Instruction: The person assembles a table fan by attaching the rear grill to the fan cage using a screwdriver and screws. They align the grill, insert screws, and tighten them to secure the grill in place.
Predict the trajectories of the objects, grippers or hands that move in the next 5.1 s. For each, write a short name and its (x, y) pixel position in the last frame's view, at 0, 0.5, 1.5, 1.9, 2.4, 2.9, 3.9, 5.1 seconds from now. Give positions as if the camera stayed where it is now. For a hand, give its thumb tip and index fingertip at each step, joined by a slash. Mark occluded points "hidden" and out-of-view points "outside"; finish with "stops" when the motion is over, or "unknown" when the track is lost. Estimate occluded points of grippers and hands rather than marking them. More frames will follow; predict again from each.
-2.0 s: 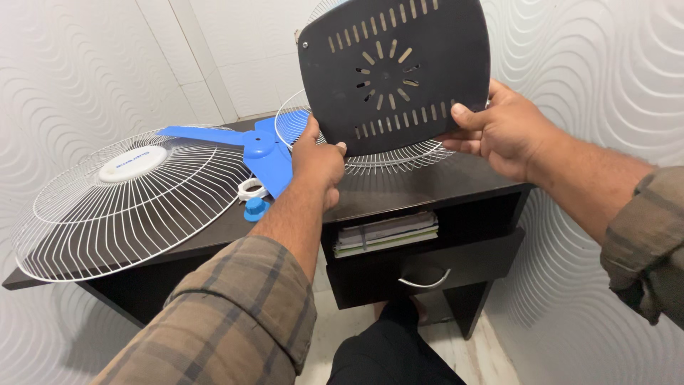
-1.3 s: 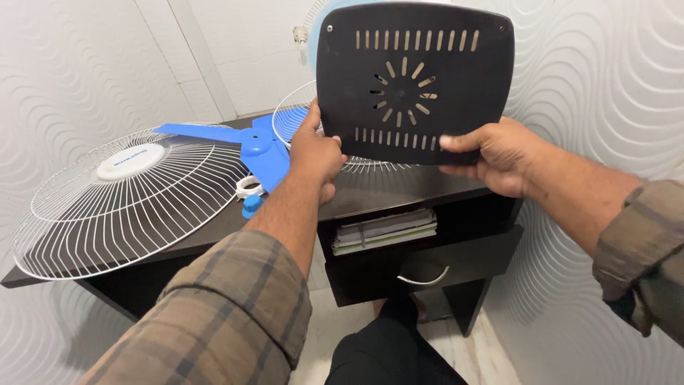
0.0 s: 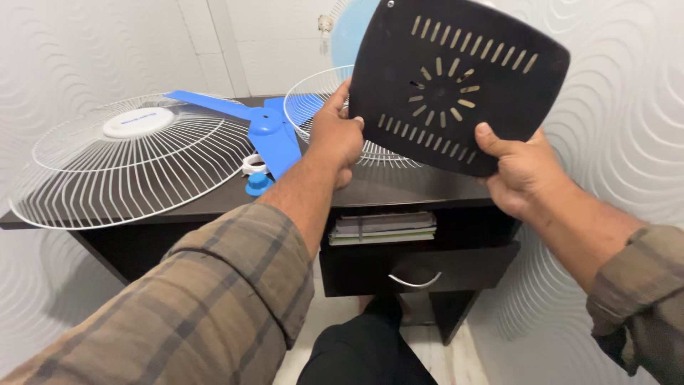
table fan with black vented base: (454, 86) (453, 87) (442, 84) (431, 81) (418, 78) (413, 78) (398, 81) (398, 82)
left hand: (360, 125)/(353, 81) (372, 146)/(354, 97) (366, 194)/(370, 148) (363, 194)/(369, 148) (364, 182)/(363, 145) (368, 173)/(343, 136) (368, 160)/(347, 132) (303, 190)/(299, 182)
right hand: (476, 126)/(490, 99) (475, 131)/(492, 105) (470, 136)/(492, 93) (461, 131)/(477, 87) (453, 119)/(468, 80) (458, 115)/(458, 83) (457, 109)/(475, 94) (390, 193)/(390, 176)

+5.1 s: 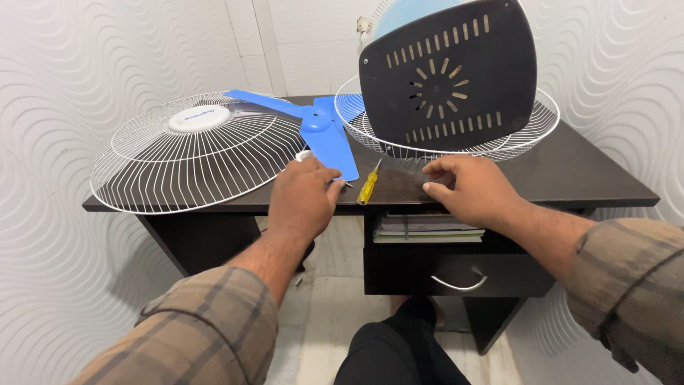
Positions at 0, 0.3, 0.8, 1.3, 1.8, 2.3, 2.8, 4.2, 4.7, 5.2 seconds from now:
small silver screw: (348, 185) (348, 185) hidden hidden hidden hidden (437, 90) hidden (495, 108) (506, 120)
left hand: (343, 183)/(338, 176) (347, 187)/(351, 182) (345, 180)/(347, 174) (340, 180)/(345, 171) (336, 177)/(340, 163) (368, 132)/(365, 127) (428, 83)/(435, 93) (463, 93)/(462, 95) (491, 113)/(490, 107) (503, 126)/(498, 118)
right hand: (428, 189)/(429, 173) (428, 191)/(427, 172) (432, 189)/(432, 174) (446, 169)/(444, 162) (445, 170)/(445, 162) (441, 163)/(439, 157) (448, 92)/(434, 101) (521, 102)/(533, 86) (519, 115)/(525, 98) (511, 130)/(526, 99)

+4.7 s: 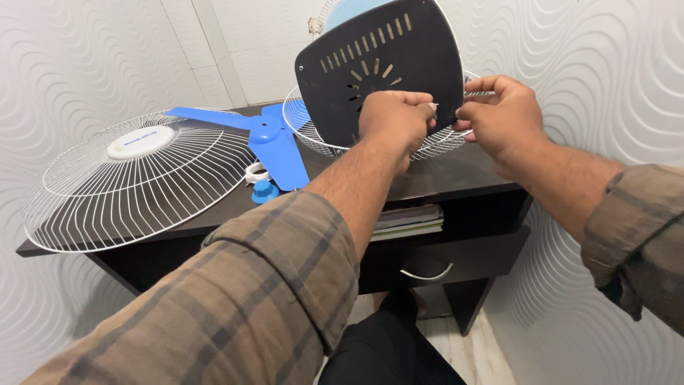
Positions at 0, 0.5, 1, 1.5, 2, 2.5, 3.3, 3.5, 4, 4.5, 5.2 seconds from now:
small silver screw: (435, 105) (446, 115) (447, 116) (450, 117) hidden hidden (458, 118) stops
left hand: (433, 109)/(433, 103) (446, 121)/(442, 113) (448, 123)/(443, 118) (449, 123)/(448, 122) (450, 121)/(452, 124) (459, 114)/(449, 118) (449, 116)/(448, 125) (449, 115)/(448, 126) (450, 117)/(447, 125) (449, 120)/(448, 119) (448, 117)/(453, 125)
right hand: (461, 108)/(465, 91) (455, 123)/(465, 92) (457, 124)/(465, 92) (454, 122)/(462, 92) (456, 115)/(461, 91) (459, 111)/(462, 93) stops

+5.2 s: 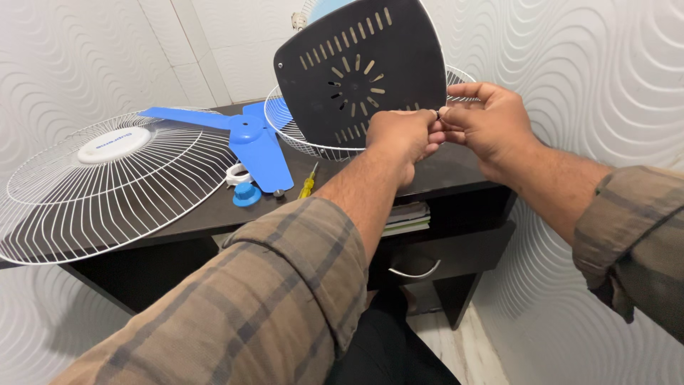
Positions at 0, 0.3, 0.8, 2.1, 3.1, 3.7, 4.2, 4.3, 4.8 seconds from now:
yellow screwdriver: (309, 184) (309, 184) (309, 184) (309, 184) (309, 184) (303, 184) (298, 184) (304, 184) (323, 185)
left hand: (433, 114)/(438, 122) (437, 110)/(438, 119) (438, 113)/(434, 115) (435, 122)/(434, 117) (409, 149)/(410, 142) (336, 173)/(331, 163) (315, 199)/(315, 183) (315, 198)/(316, 186) (342, 202)/(343, 184)
right hand: (446, 111)/(450, 94) (443, 110)/(448, 93) (445, 113)/(444, 97) (439, 118)/(440, 111) (429, 129)/(437, 131) (396, 169)/(397, 168) (399, 174)/(400, 176) (398, 175)/(401, 176) (397, 168)/(399, 172)

